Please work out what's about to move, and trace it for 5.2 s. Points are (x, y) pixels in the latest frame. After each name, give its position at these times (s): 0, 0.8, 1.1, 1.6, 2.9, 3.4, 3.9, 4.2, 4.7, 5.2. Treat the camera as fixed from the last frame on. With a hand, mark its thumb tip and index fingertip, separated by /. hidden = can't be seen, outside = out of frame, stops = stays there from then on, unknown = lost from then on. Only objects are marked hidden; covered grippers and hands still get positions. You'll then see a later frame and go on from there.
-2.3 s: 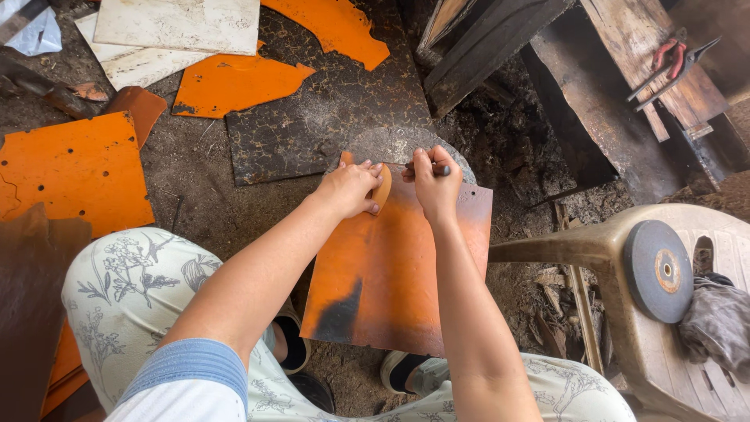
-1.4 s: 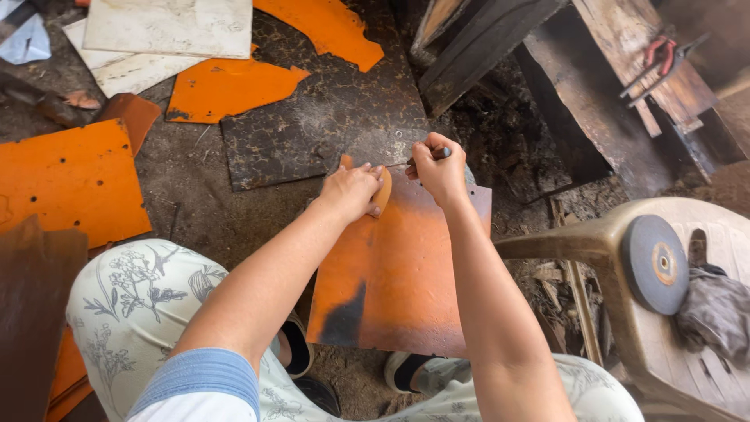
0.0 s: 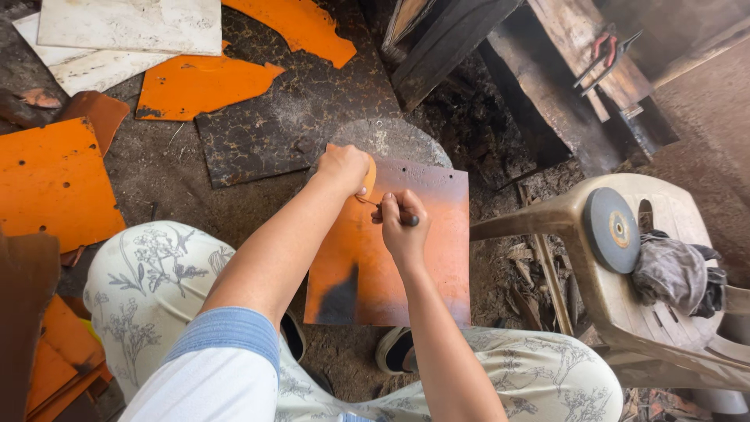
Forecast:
small curved orange template: (369, 173) (369, 171) (367, 170) (326, 147) (369, 171) (368, 169) (371, 178) (371, 172) stops
awl with dark handle: (391, 211) (406, 206) (410, 204) (440, 184) (381, 138) (381, 136) (407, 139) (375, 160) (363, 167) (377, 168)
left hand: (359, 192)/(354, 169) (359, 189)/(362, 159) (358, 188)/(362, 155) (363, 165)/(360, 149) (400, 246)/(388, 178) (398, 246)/(389, 178) (400, 252)/(392, 185) (398, 246)/(391, 189) (406, 244)/(393, 180) (404, 242)/(396, 180)
right hand: (389, 194)/(386, 205) (402, 190)/(399, 199) (406, 186)/(403, 197) (445, 176)/(439, 183) (370, 123)/(385, 141) (370, 123)/(384, 139) (389, 126)/(401, 142) (363, 151)/(375, 157) (350, 162)/(364, 166) (360, 159)/(374, 166)

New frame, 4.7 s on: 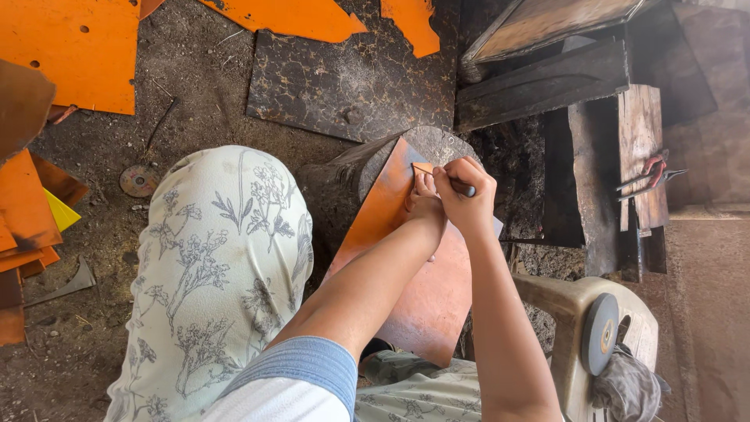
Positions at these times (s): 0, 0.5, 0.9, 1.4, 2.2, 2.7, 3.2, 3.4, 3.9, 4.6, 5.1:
small curved orange template: (423, 173) (422, 177) (420, 172) (419, 171) (425, 174) (427, 170) (431, 188) (432, 189) (438, 187) stops
awl with dark handle: (448, 181) (456, 187) (450, 181) (442, 184) (448, 191) (535, 255) (502, 249) (489, 249) (446, 236) stops
left hand: (420, 260)/(433, 195) (417, 256)/(433, 195) (418, 262)/(437, 196) (418, 259)/(446, 201) (423, 249)/(434, 224) (430, 209)/(432, 199) (427, 188)/(437, 181) (426, 190)/(437, 178) (431, 191)/(450, 169) (432, 190)/(449, 165) (434, 184)/(446, 168)
right hand: (438, 169)/(449, 180) (445, 170)/(456, 184) (437, 166)/(449, 179) (430, 171)/(443, 183) (435, 176)/(450, 186) (546, 236)/(541, 252) (509, 235)/(502, 246) (483, 230)/(484, 230) (432, 246)/(439, 215) stops

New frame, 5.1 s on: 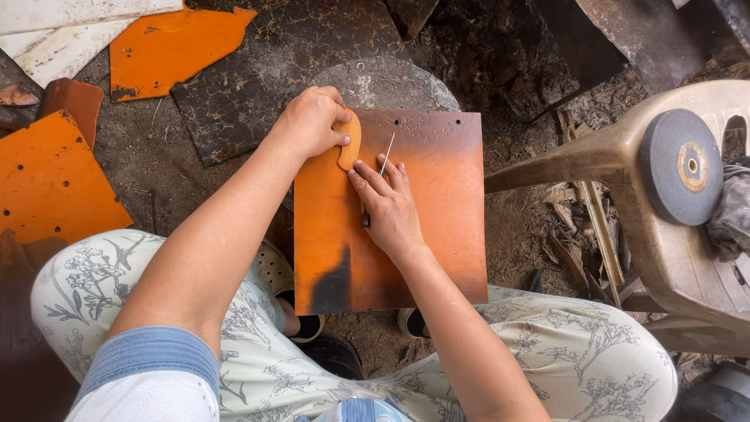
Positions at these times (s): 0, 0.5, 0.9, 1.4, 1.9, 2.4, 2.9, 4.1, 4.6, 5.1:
orange plastic sheet with black patches: (389, 211) (389, 211) (389, 211) (389, 211) (389, 211) (389, 211) (389, 211) (367, 202) (359, 226) (351, 223)
small curved orange template: (350, 138) (355, 144) (353, 151) (358, 157) (359, 152) (356, 147) (331, 141) (360, 196) (357, 194) (344, 155)
awl with dark handle: (377, 183) (377, 183) (400, 179) (358, 160) (354, 171) (357, 183) (435, 161) (406, 197) (398, 156) (358, 179)
left hand: (346, 142)/(349, 117) (350, 137)/(348, 122) (340, 140)/(352, 122) (345, 140)/(350, 129) (345, 138)/(353, 126) (340, 134)/(352, 119) (324, 116)/(317, 100) (299, 254)/(280, 229) (282, 268)/(273, 245) (279, 270)/(272, 250)
right hand: (372, 203)/(353, 171) (368, 201)/(351, 173) (386, 169)/(395, 171) (346, 141)/(360, 163) (344, 148)/(358, 171) (349, 163)/(361, 187) (428, 151)/(426, 147) (386, 220)/(386, 210) (382, 196)/(379, 183) (325, 192)/(343, 160)

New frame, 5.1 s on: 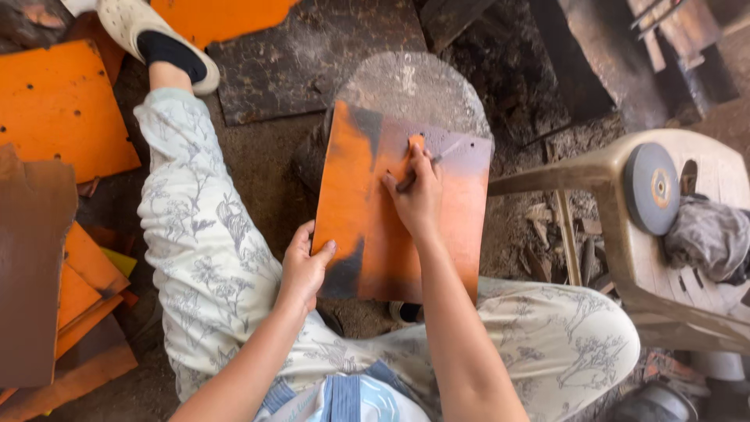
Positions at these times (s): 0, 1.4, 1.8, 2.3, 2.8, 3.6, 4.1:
awl with dark handle: (424, 169) (432, 155) (479, 162) (447, 167) (454, 168) (457, 130) (452, 123)
left hand: (332, 241)/(324, 222) (334, 248)/(323, 228) (335, 245)/(325, 224) (337, 242)/(327, 221) (342, 237)/(316, 210) (400, 170)/(402, 136) (400, 171)/(402, 137)
right hand: (389, 176)/(415, 150) (399, 180)/(414, 164) (440, 157)/(454, 159) (409, 179)/(426, 152) (415, 176)/(432, 157) (455, 114)/(452, 129) (445, 108)/(446, 125)

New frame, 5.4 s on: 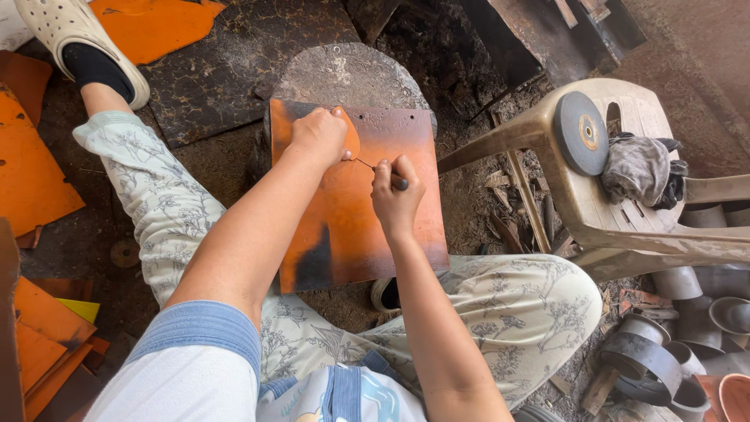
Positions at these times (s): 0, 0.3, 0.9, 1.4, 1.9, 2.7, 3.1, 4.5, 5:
awl with dark handle: (384, 175) (374, 176) (368, 164) (390, 165) (405, 164) (429, 163) (394, 120) (402, 128) (372, 133)
left hand: (348, 156)/(333, 117) (336, 150)/(335, 134) (331, 138)/(334, 135) (337, 148)/(333, 134) (337, 148)/(335, 132) (349, 143)/(351, 137) (362, 169)/(355, 152) (352, 156)/(350, 104) (357, 156)/(339, 71)
right hand: (385, 160)/(388, 179) (375, 163)/(377, 180) (360, 150)/(371, 169) (387, 152)/(395, 170) (401, 154)/(404, 171) (427, 148)/(431, 156) (382, 103)/(393, 124) (397, 114)/(403, 128) (363, 122)/(378, 138)

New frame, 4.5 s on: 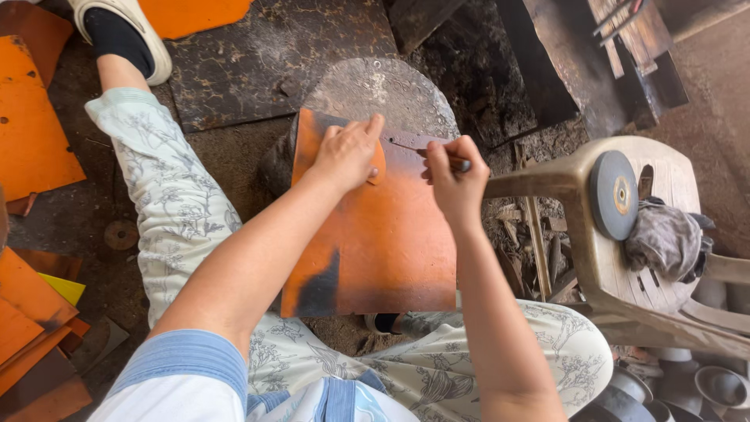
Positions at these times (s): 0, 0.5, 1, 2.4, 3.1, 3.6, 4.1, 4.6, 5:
small curved orange template: (377, 162) (380, 154) (377, 157) (382, 162) (381, 163) (380, 155) (373, 147) (435, 137) (414, 151)
awl with dark handle: (436, 157) (405, 157) (401, 146) (411, 162) (403, 156) (468, 170) (587, 174) (596, 164) (584, 168)
left hand: (377, 173)/(384, 121) (381, 175)/(382, 88) (378, 173)/(390, 102) (355, 161)/(380, 144) (365, 147)/(369, 146) (367, 142)/(377, 142) (383, 146)/(376, 104) (430, 139)/(433, 145) (406, 193)/(409, 177)
right hand: (434, 143)/(437, 157) (398, 145)/(410, 164) (395, 135)/(409, 146) (405, 144)/(416, 166) (398, 146)/(412, 161) (462, 159)/(464, 168) (588, 166)/(582, 164) (587, 158)/(589, 156) (569, 161)/(578, 161)

